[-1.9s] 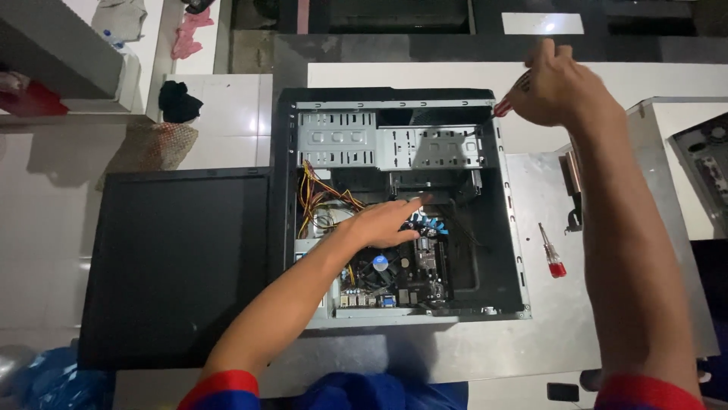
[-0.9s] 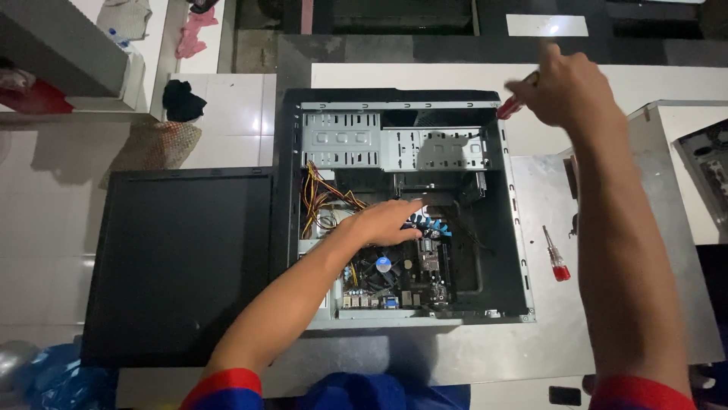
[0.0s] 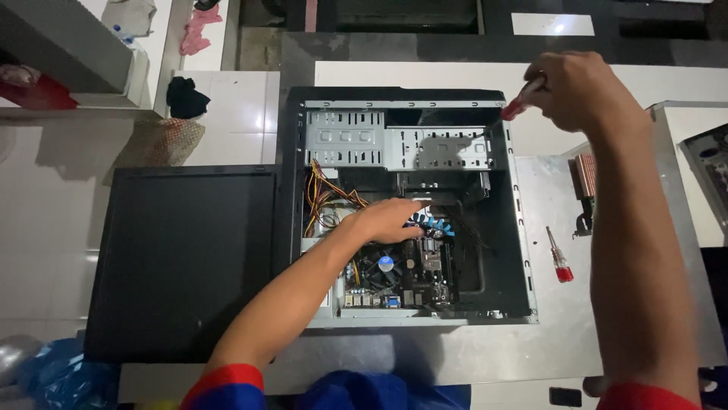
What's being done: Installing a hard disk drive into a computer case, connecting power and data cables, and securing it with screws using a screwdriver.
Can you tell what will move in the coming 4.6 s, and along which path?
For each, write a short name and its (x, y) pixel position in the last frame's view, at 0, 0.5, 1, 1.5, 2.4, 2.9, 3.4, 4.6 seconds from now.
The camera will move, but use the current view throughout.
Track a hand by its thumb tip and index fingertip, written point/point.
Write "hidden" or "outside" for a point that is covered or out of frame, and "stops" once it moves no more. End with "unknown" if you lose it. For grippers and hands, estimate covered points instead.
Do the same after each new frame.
right hand: (531, 92)/(531, 78) (530, 96)/(534, 80) (530, 101)/(532, 85) (542, 94)/(533, 76) (516, 73)/(551, 95) (521, 62)/(556, 81) (521, 89)/(545, 85) (513, 101)/(534, 87)

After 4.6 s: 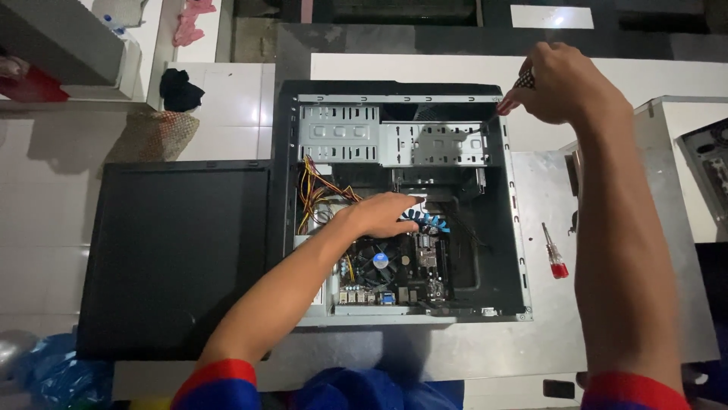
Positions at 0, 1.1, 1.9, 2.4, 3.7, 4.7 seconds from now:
long screwdriver with red, black and white handle: (507, 105) (506, 106) (508, 106) (510, 114) (521, 143) (521, 145)
right hand: (511, 96)/(532, 81) (507, 96)/(530, 89) (511, 96)/(529, 74) (504, 117)/(533, 88) (516, 147)/(558, 122) (515, 150)/(551, 123)

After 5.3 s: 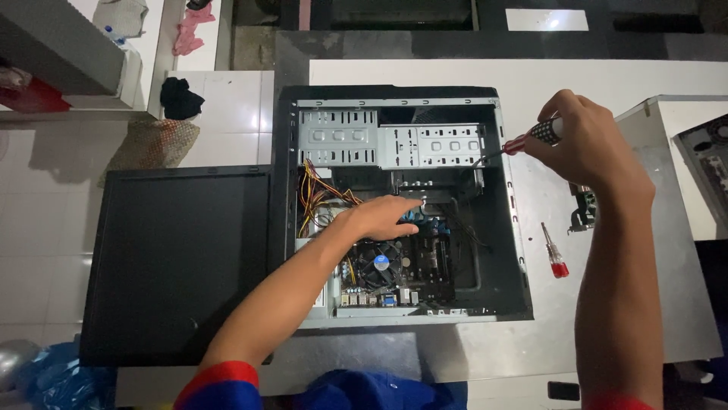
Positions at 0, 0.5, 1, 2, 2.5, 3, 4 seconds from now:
left hand: (415, 231)/(420, 202) (415, 230)/(420, 202) (415, 231)/(419, 203) (416, 232)/(419, 204) (416, 232)/(420, 202) (415, 232)/(418, 204) (409, 209)/(411, 180)
right hand: (511, 149)/(546, 121) (512, 149)/(550, 124) (518, 139)/(532, 114) (504, 136)/(515, 112) (523, 128)/(534, 107) (515, 131)/(530, 108) (506, 137)/(526, 109)

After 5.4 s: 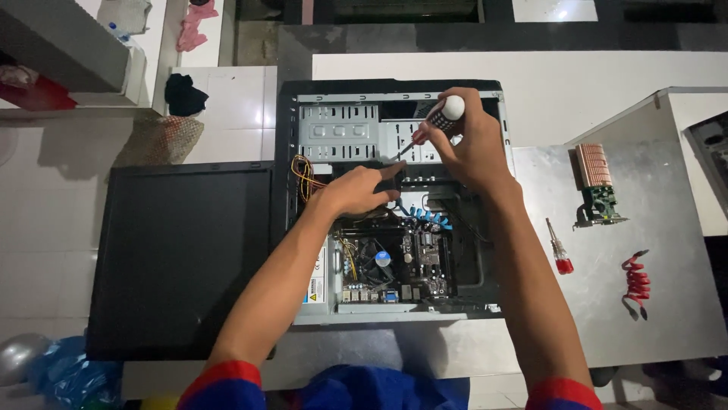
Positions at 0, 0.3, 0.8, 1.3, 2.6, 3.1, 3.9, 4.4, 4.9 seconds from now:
long screwdriver with red, black and white handle: (424, 133) (425, 133) (425, 134) (505, 120) (538, 280) stops
bundle of yellow, red and black power cables: (305, 178) (305, 178) (305, 178) (305, 178) (305, 178) (351, 199) (350, 204) (346, 195) (346, 195)
thin black cable: (464, 219) (464, 219) (464, 219) (464, 219) (464, 219) (464, 219) (461, 215) (459, 211) (453, 209)
left hand: (410, 185)/(379, 197) (411, 191)/(381, 200) (411, 189)/(380, 198) (402, 191)/(406, 163) (401, 207)/(413, 183) (339, 194)/(343, 169) (344, 194)/(335, 198) (325, 179)/(322, 185) (327, 178)/(324, 183)
right hand: (424, 126)/(444, 96) (425, 125)/(446, 96) (425, 127)/(446, 98) (532, 127)/(550, 123) (541, 295)/(563, 292) (566, 239)/(568, 231) (477, 244)/(473, 228) (463, 240)/(465, 227) (454, 225)/(459, 224)

